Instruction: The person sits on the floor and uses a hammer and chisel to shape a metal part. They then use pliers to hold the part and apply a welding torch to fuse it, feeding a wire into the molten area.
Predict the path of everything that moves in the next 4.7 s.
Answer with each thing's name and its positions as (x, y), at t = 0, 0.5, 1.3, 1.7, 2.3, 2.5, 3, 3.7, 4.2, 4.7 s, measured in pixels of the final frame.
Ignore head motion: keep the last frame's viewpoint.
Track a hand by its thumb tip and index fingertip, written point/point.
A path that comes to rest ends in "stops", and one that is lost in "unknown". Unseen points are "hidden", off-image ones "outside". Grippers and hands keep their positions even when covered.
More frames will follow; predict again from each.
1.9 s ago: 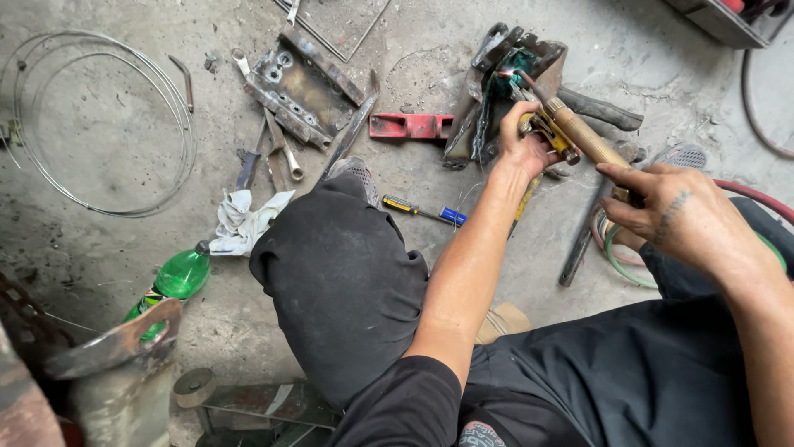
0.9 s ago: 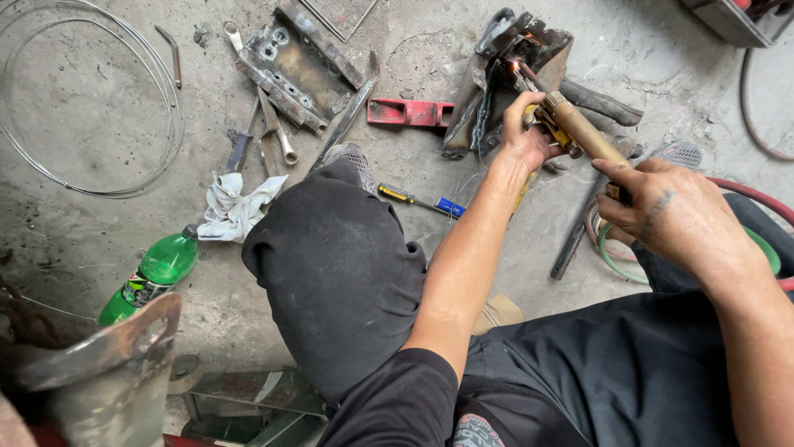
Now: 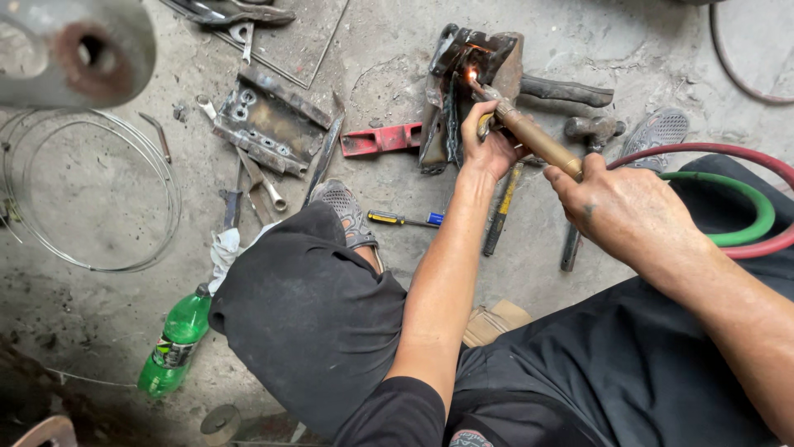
brass welding torch: (538, 140) (537, 141) (534, 140) (535, 138) (545, 115) (549, 113) (567, 140) (568, 158) stops
yellow-handled locking pliers: (491, 120) (483, 124) (477, 125) (477, 123) (515, 112) (514, 114) (505, 158) (509, 169) stops
bent steel bracket: (454, 89) (454, 89) (454, 89) (454, 89) (454, 89) (454, 89) (448, 103) (454, 108) stops
left hand: (491, 102)/(515, 110) (486, 104)/(510, 108) (483, 104)/(506, 107) (484, 104)/(508, 108) (497, 95)/(523, 98) (501, 93)/(523, 102) (509, 137)/(513, 146) (514, 147)/(513, 158) (516, 146)/(505, 153) (518, 146)/(505, 152)
right hand: (575, 198)/(553, 165) (579, 193)/(552, 165) (583, 200)/(548, 165) (580, 199)/(548, 164) (584, 184)/(569, 139) (593, 184)/(577, 136) (602, 208)/(602, 172) (597, 215)/(595, 178) stops

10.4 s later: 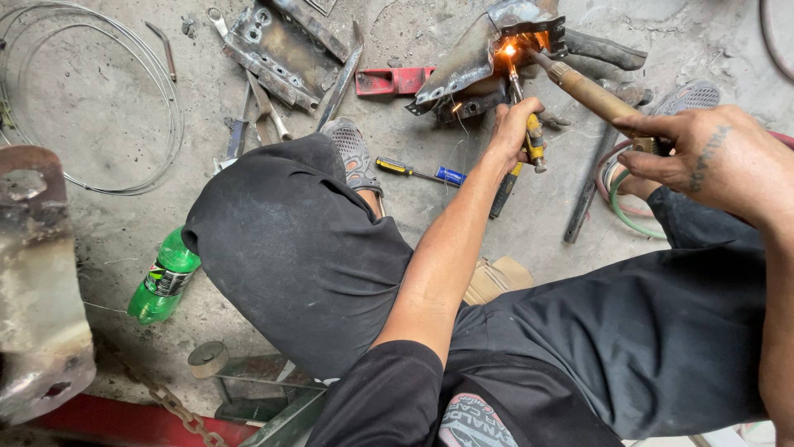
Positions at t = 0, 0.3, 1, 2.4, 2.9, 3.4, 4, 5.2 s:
right hand: (626, 164)/(624, 126) (626, 169)/(624, 127) (637, 178)/(622, 124) (622, 169)/(623, 129) unknown

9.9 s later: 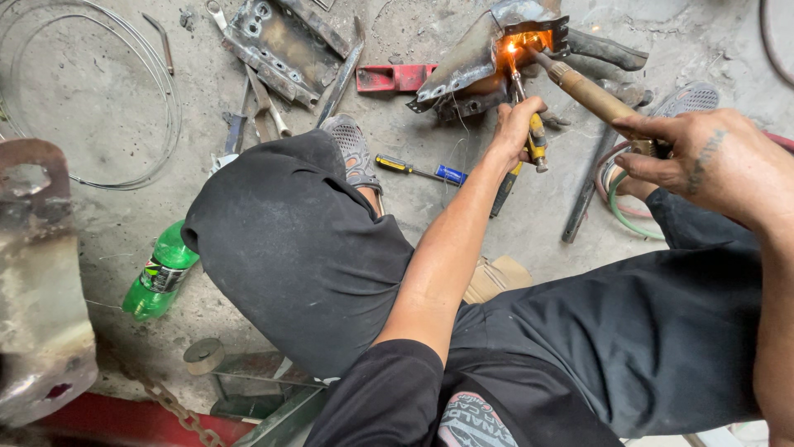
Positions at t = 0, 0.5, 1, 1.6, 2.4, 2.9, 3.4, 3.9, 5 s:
brass welding torch: (595, 96) (598, 96) (599, 97) (597, 96) (597, 96) (670, 95) (681, 90) (697, 84) (690, 75)
right hand: (621, 167)/(622, 126) (625, 167)/(629, 129) (624, 168)/(629, 127) (623, 166)/(627, 127) (625, 165)/(627, 125) (735, 202)/(732, 145) unknown

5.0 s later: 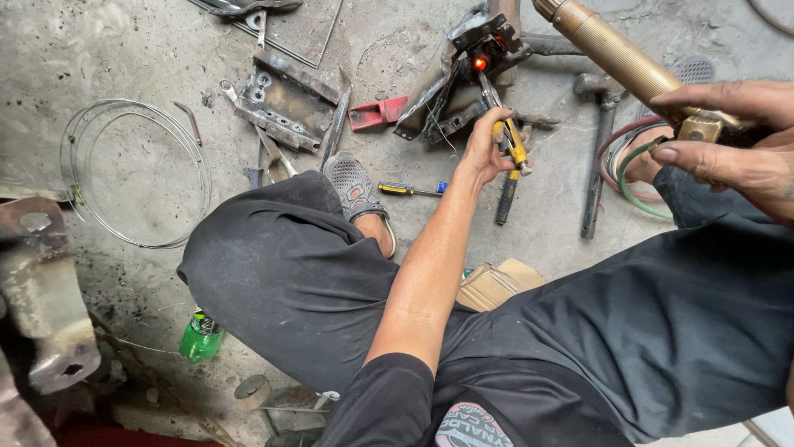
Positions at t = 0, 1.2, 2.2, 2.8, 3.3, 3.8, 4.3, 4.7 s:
brass welding torch: (627, 62) (668, 66) (631, 99) (544, 105) stops
yellow-handled locking pliers: (505, 130) (514, 168) stops
bent filler wire: (437, 127) (437, 127) (464, 166) (452, 131) stops
left hand: (507, 109)/(517, 119) (504, 175)/(480, 178) (476, 171)/(476, 183) (450, 134)/(458, 131) stops
right hand: (662, 157)/(663, 106) (698, 178)/(701, 114) (665, 184)/(666, 129) (588, 163)/(581, 124) (581, 157)/(571, 121) (583, 156)/(575, 119) stops

